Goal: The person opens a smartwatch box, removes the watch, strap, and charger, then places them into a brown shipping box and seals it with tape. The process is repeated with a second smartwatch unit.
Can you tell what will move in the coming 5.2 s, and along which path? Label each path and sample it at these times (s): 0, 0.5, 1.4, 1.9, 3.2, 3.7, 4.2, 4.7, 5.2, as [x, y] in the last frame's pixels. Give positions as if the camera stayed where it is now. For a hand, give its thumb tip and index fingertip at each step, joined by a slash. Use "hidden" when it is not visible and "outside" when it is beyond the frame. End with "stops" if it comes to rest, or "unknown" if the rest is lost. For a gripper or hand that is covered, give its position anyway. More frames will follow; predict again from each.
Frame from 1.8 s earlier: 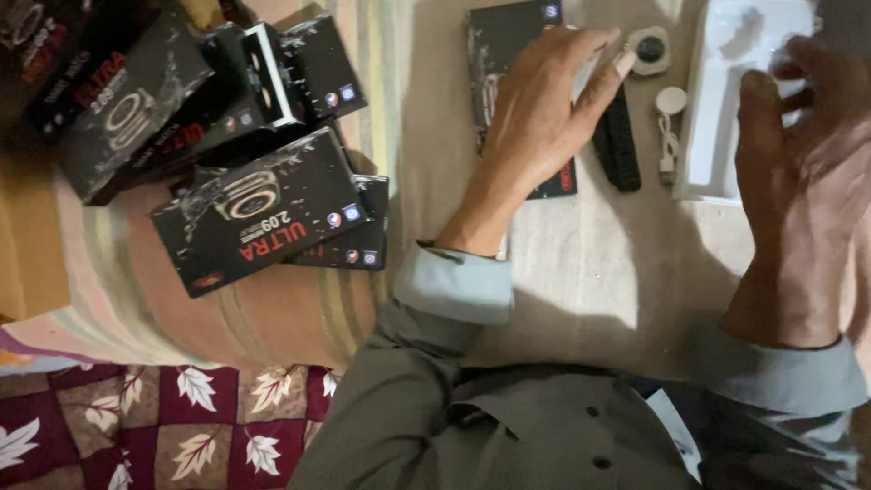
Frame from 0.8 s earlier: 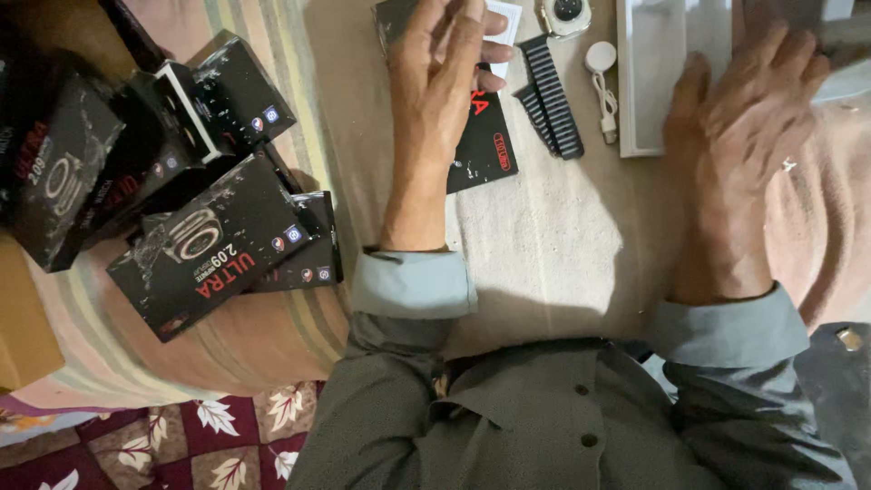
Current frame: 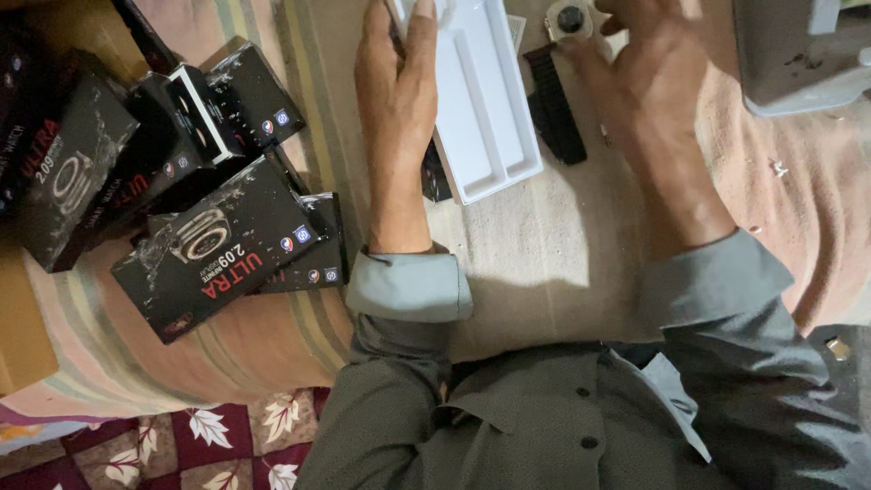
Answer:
white plastic tray: [470, 79] [508, 87] [553, 85] [571, 91] [573, 107] [515, 89] [439, 81] [518, 105] [525, 111]
smartwatch body: [570, 20] [616, 16] [717, 5] [720, 3] [544, 29] [473, 11] [486, 26] [497, 39] [508, 51]
white charging cable: [600, 98] [600, 98] [600, 98] [600, 98] [600, 98] [600, 98] [600, 98] [600, 77] [569, 88]
left hand: [431, 12]/outside [477, 23]/[467, 31] [513, 23]/[509, 19] [531, 34]/[531, 24] [540, 41]/[546, 32] [479, 34]/[470, 16] [367, 24]/outside [462, 37]/[465, 48] [490, 59]/[492, 39]
right hand: [580, 44]/[605, 5] [627, 2]/[620, 1] outside/[687, 19] outside/[682, 6] [567, 48]/[585, 36] [693, 1]/[697, 14] [568, 115]/[595, 96] [598, 84]/[597, 87] [572, 85]/[569, 93]

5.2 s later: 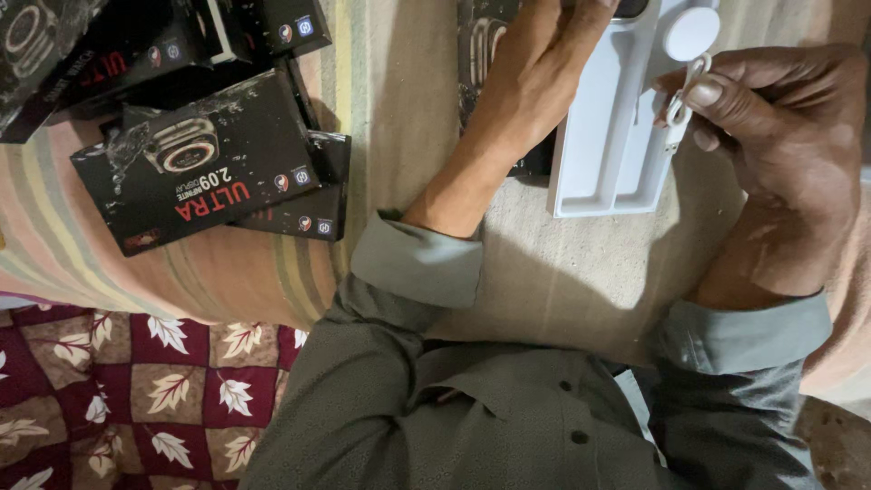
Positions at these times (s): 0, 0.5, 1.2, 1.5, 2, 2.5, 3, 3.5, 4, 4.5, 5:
white plastic tray: [622, 88] [632, 80] [601, 65] [603, 75] [551, 40] [595, 62] [604, 75] [595, 64] [534, 31] [594, 58] [601, 66]
smartwatch body: [627, 5] outside outside outside outside outside outside outside outside outside outside
white charging cable: [686, 75] [653, 85] [588, 96] [587, 88] [528, 49] [578, 82] [588, 94] [568, 85] [516, 45] [579, 81] [585, 90]
long black ribbed strap: hidden hidden hidden hidden [638, 80] [689, 61] [638, 77] [618, 83] [566, 39] [625, 78] [626, 92]
short black buckle strap: [682, 96] [682, 96] [682, 96] [682, 96] [682, 96] [682, 96] [682, 96] [682, 96] [703, 69] [729, 55] [698, 61]
left hand: [600, 8]/outside outside outside outside outside outside outside outside outside outside outside
right hand: [696, 74]/[684, 81] [666, 76]/[678, 52] [638, 109]/[661, 87] [630, 126]/[653, 97] [617, 108]/[681, 79] [723, 38]/[727, 48] [660, 72]/[686, 92] [716, 50]/[738, 72] [684, 74]/[702, 58] [723, 48]/[727, 45] [687, 55]/[700, 55]

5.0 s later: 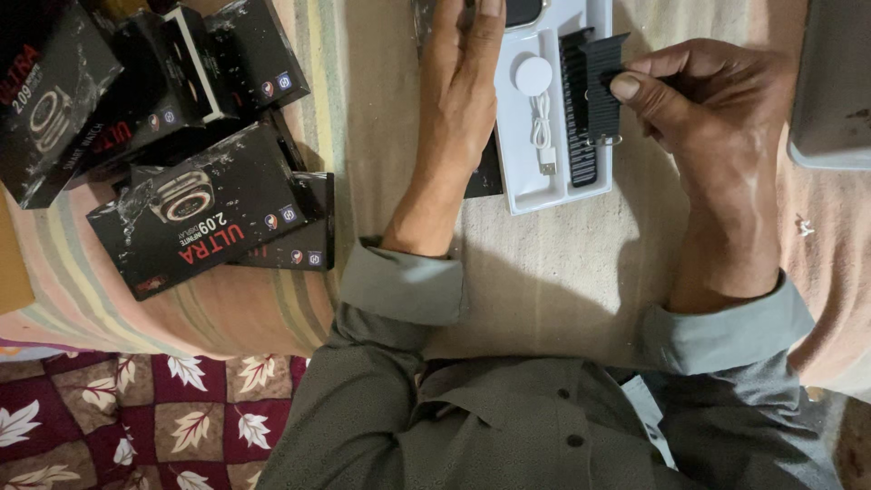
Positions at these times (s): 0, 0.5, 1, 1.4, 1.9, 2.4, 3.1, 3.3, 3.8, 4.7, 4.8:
white plastic tray: [550, 88] [549, 90] [545, 90] [557, 93] [540, 92] [419, 55] [446, 66] [451, 69] [527, 81] outside outside
smartwatch body: [523, 10] [520, 11] [516, 10] [527, 11] [510, 7] hidden hidden hidden outside hidden hidden
white charging cable: [539, 112] [537, 114] [533, 112] [543, 117] [526, 116] [424, 80] [443, 92] [449, 98] [514, 123] outside outside
long black ribbed strap: [577, 109] [577, 109] [572, 108] [583, 113] [572, 119] [470, 62] [487, 74] [493, 79] [561, 107] [813, 34] [813, 34]
short black buckle strap: [603, 90] [675, 58] [626, 87] [630, 91] [564, 113] [462, 48] [486, 60] [491, 66] [576, 98] outside outside
white folded paper leaflet: [559, 22] [559, 22] [559, 22] [559, 22] [559, 22] [559, 22] [542, 21] [533, 17] [666, 72] [648, 39] [639, 55]
left hand: [494, 10]/[511, 1] [490, 8]/[507, 4] [484, 6]/[502, 2] [498, 5]/[508, 22] [470, 1]/outside outside outside outside outside [627, 67]/outside [624, 73]/[603, 12]
right hand: [624, 73]/[635, 71] [703, 59]/[702, 67] [661, 86]/[675, 71] [666, 68]/[675, 76] [641, 73]/[657, 95] [626, 68]/[628, 60] [520, 53]/[568, 21] [521, 49]/[528, 30] [675, 127]/[687, 95] [865, 46]/[842, 69] [869, 42]/[849, 63]

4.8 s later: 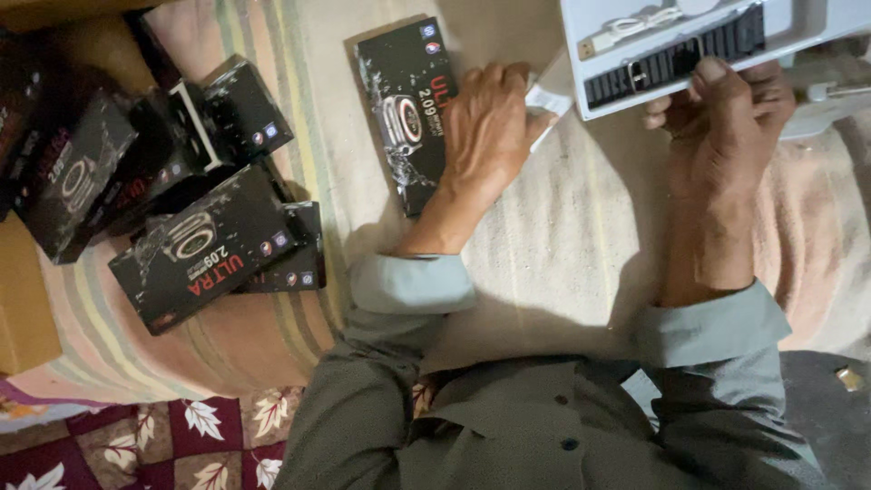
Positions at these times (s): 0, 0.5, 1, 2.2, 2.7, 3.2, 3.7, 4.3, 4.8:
white plastic tray: [708, 30] [702, 21] [728, 32] [844, 208] [860, 240] [826, 241] [852, 232] [822, 219] [831, 222]
white charging cable: [640, 26] [650, 11] [716, 3] hidden [802, 204] [785, 211] [768, 217] [792, 200] [762, 205]
long black ribbed strap: [674, 63] [674, 52] [689, 67] [751, 232] [704, 257] [662, 279] [760, 258] [732, 245] [745, 245]
short black buckle strap: [686, 59] [687, 47] [705, 62] [768, 231] [772, 240] [775, 250] [778, 259] [751, 245] [764, 245]
white folded paper leaflet: [550, 98] outside [691, 15] [849, 212] [847, 308] [837, 287] outside outside outside
left hand: [548, 115]/[519, 72] [440, 24]/[440, 27] outside [755, 143]/[724, 123] [756, 265]/[816, 219] [774, 235]/[862, 221] [752, 99]/[722, 94] [805, 199]/[853, 190] [816, 225]/[801, 216]
right hand: [716, 62]/[708, 79] [711, 55]/[703, 51] [725, 75]/[711, 53] [786, 254]/[776, 226] [793, 279]/[789, 250] [767, 284]/[762, 257] [792, 280]/[788, 255] [752, 267]/[749, 247] [766, 266]/[761, 241]

